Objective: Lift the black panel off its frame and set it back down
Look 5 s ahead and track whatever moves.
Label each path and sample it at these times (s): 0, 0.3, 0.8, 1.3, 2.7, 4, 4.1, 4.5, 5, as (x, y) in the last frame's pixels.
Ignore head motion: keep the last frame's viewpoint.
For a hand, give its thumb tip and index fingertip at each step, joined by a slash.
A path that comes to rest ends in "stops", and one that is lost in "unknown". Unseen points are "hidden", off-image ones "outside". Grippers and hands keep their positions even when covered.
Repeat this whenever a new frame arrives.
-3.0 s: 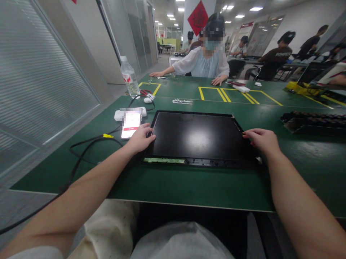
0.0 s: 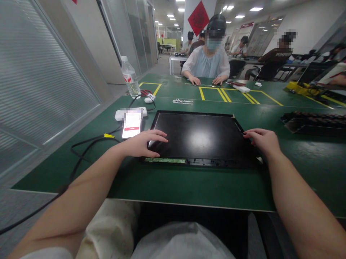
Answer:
left hand: (159, 156)/(168, 144) (159, 155)/(167, 143) (159, 155)/(167, 143) (158, 154)/(166, 143) (149, 138)/(158, 130) (153, 127)/(152, 118) (154, 128)/(151, 118) (155, 128)/(155, 119) (157, 126)/(160, 123)

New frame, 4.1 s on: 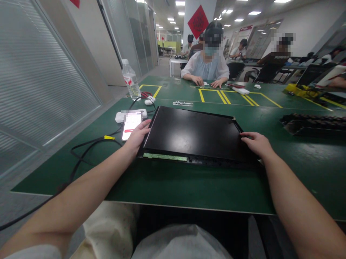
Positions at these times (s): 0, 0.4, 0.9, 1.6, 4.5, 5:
left hand: (154, 130)/(151, 119) (155, 130)/(155, 121) (157, 128)/(159, 125) (154, 134)/(160, 123) (165, 144)/(166, 141) (165, 145)/(166, 140)

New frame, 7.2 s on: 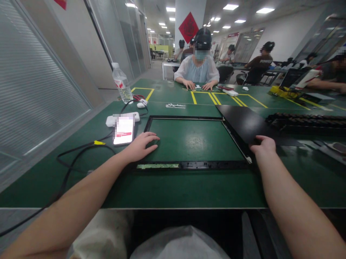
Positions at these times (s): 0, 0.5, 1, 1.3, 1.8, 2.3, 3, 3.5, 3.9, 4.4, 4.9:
flat black panel: hidden (257, 123) (248, 118) (233, 115) (210, 120) (190, 126) (180, 128) (180, 129) (184, 131) (187, 133) (188, 134)
left hand: (158, 146)/(160, 141) (159, 144)/(160, 140) (156, 141)/(158, 134) (151, 132)/(148, 123) (131, 119)/(138, 118) (134, 125)/(138, 117) (132, 125)/(136, 117) (136, 126)/(139, 117) (140, 128)/(144, 120) (146, 132)/(150, 124) (145, 131)/(148, 124)

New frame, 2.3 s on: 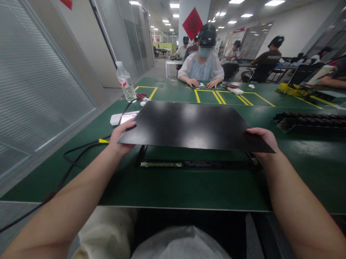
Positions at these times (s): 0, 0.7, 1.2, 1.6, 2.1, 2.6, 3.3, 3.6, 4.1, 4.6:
flat black panel: (193, 125) (183, 127) (183, 128) (187, 130) (190, 133) (191, 134) (193, 135) stops
left hand: (138, 124)/(141, 116) (135, 124)/(139, 116) (139, 125)/(142, 116) (143, 127)/(147, 119) (149, 131)/(153, 123) (148, 130)/(151, 123) (152, 134)/(156, 126) stops
right hand: (245, 131)/(241, 127) (244, 132)/(240, 128) (241, 131)/(242, 129) (242, 132)/(243, 130) (243, 133)/(244, 132) (242, 133)/(244, 132) (244, 134)/(242, 134) (243, 136)/(241, 137) stops

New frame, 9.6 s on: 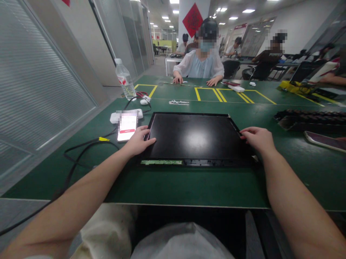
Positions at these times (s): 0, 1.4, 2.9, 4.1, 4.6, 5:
left hand: (157, 139)/(153, 134) (159, 156)/(159, 134) (159, 156)/(167, 145) (149, 138)/(153, 130) (148, 137)/(149, 133) (148, 136)/(151, 136)

